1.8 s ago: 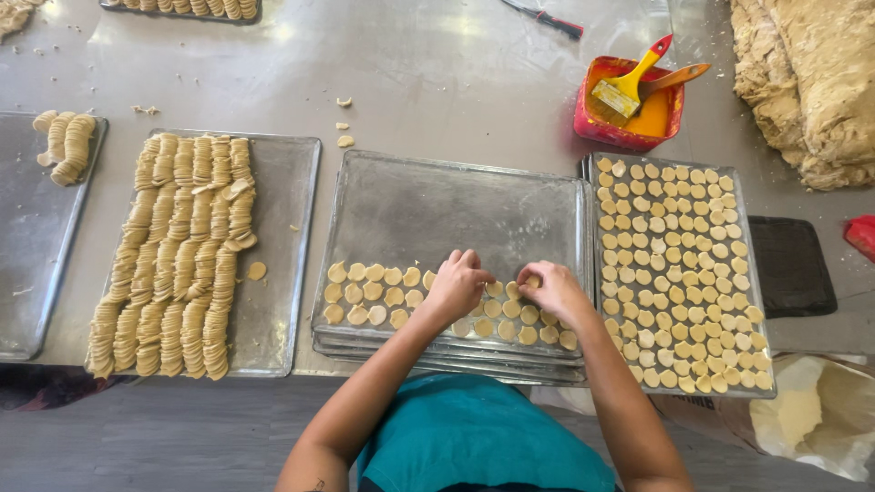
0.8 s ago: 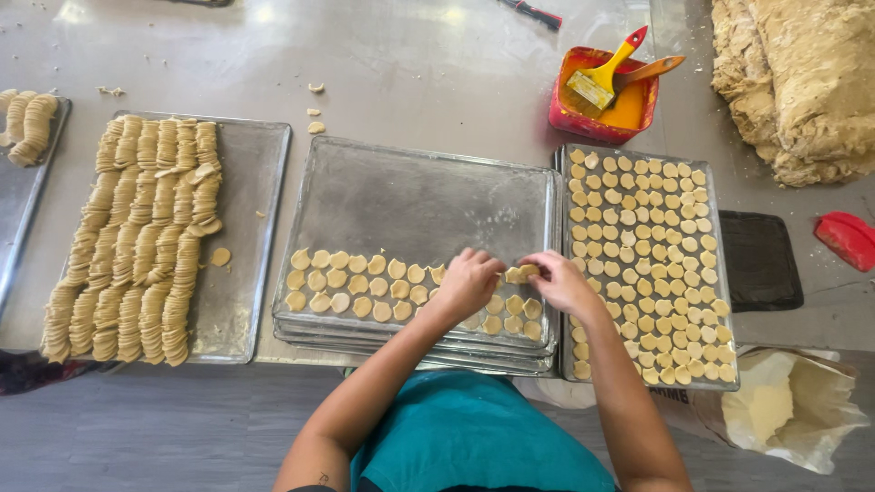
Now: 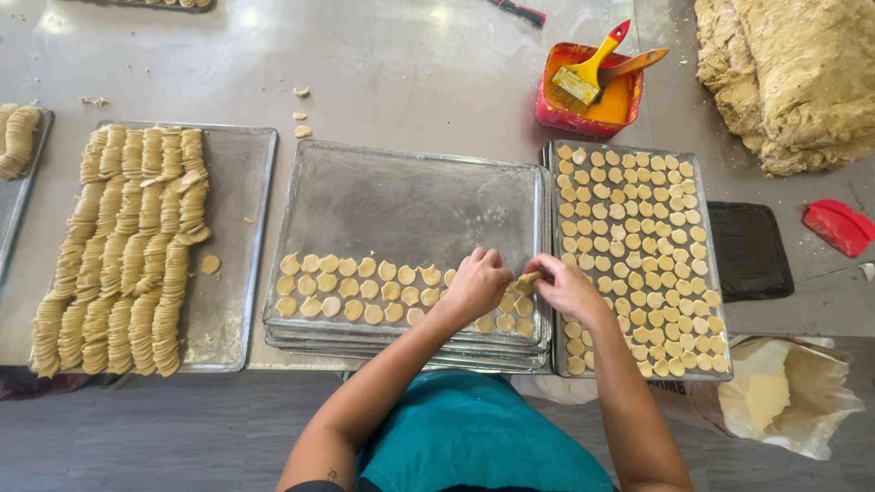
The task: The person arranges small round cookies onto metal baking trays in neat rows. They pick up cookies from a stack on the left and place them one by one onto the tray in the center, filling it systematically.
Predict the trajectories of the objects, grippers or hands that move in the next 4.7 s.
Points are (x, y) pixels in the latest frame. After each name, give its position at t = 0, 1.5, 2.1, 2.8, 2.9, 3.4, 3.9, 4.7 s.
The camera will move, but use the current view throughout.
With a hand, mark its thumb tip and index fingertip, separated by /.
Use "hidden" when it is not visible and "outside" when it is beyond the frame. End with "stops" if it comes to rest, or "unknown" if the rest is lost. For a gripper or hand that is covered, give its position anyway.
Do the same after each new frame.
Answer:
small bunch of dough rounds: (528, 280) (332, 245) hidden hidden hidden hidden hidden hidden
stack of dough rounds: (193, 216) (193, 216) (193, 216) (197, 228) (201, 227) (265, 218) (395, 238) (420, 238)
left hand: (505, 283)/(511, 281) (297, 247)/(299, 241) (144, 275)/(144, 271) (114, 284)/(117, 276) (126, 280)/(129, 273) (230, 229)/(238, 212) (356, 240)/(362, 232) (362, 244)/(363, 241)
right hand: (537, 280)/(529, 270) (329, 256)/(329, 240) (196, 261)/(183, 209) (203, 244)/(187, 219) (205, 239)/(199, 215) (285, 229)/(263, 205) (385, 244)/(390, 229) (409, 249)/(410, 233)

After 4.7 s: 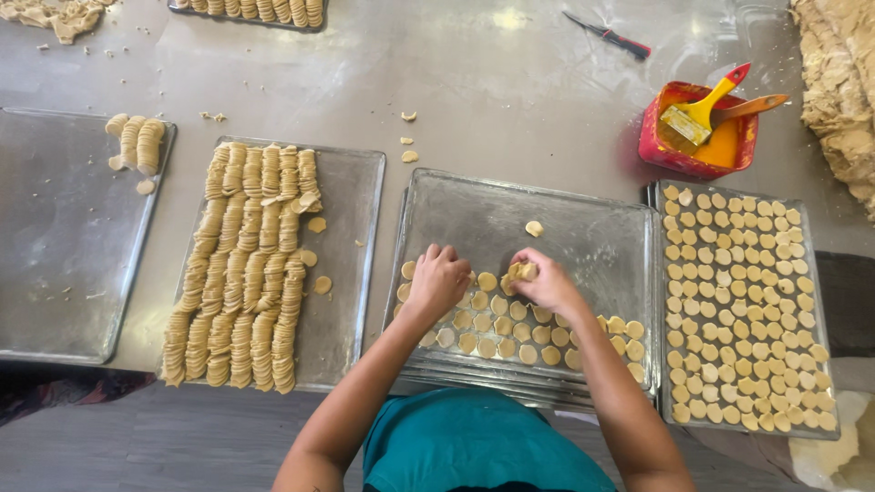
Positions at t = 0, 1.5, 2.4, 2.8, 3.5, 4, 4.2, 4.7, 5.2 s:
stack of dough rounds: (521, 273) (591, 280) (642, 285) (627, 286) (612, 278) (621, 278) (637, 284) (647, 295) (625, 296)
left hand: (464, 277)/(465, 273) (515, 281)/(528, 274) (550, 252)/(553, 250) (533, 247)/(532, 248) (518, 219)/(526, 214) (539, 228)/(543, 215) (554, 246)/(554, 241) (559, 293)/(562, 285) (569, 298)/(575, 285)
right hand: (510, 284)/(511, 267) (571, 289)/(570, 281) (608, 290)/(611, 281) (600, 295)/(598, 280) (593, 281)/(590, 269) (598, 281)/(601, 269) (615, 292)/(618, 279) (615, 300)/(617, 293) (589, 304)/(592, 293)

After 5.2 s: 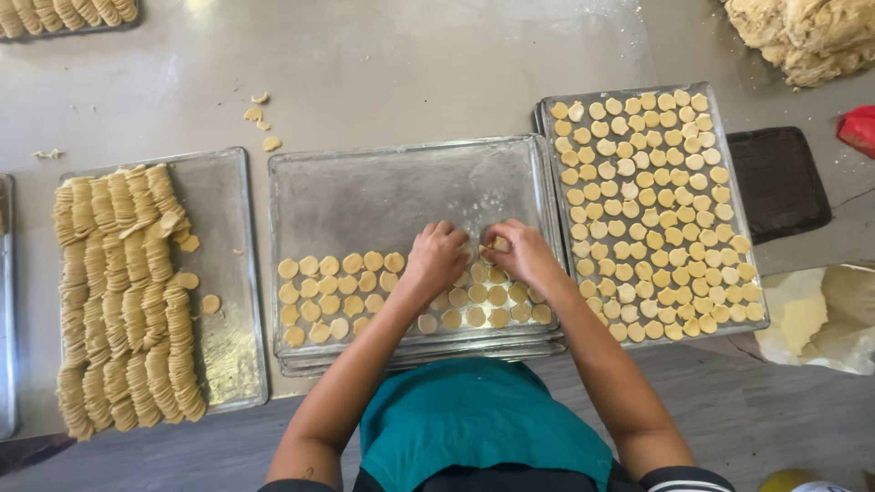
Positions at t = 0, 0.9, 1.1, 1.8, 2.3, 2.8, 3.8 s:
stack of dough rounds: (498, 245) (528, 243) (549, 233) (577, 233) (475, 232) (365, 208) (359, 225)
left hand: (463, 254)/(466, 240) (501, 255)/(499, 251) (501, 250)/(499, 249) (533, 250)/(534, 240) (448, 246)/(449, 222) (290, 238)/(286, 229) (303, 244)/(306, 230)
right hand: (483, 256)/(486, 243) (513, 256)/(516, 242) (532, 240)/(532, 233) (559, 241)/(558, 236) (466, 228)/(464, 224) (354, 215)/(358, 209) (350, 218)/(344, 215)

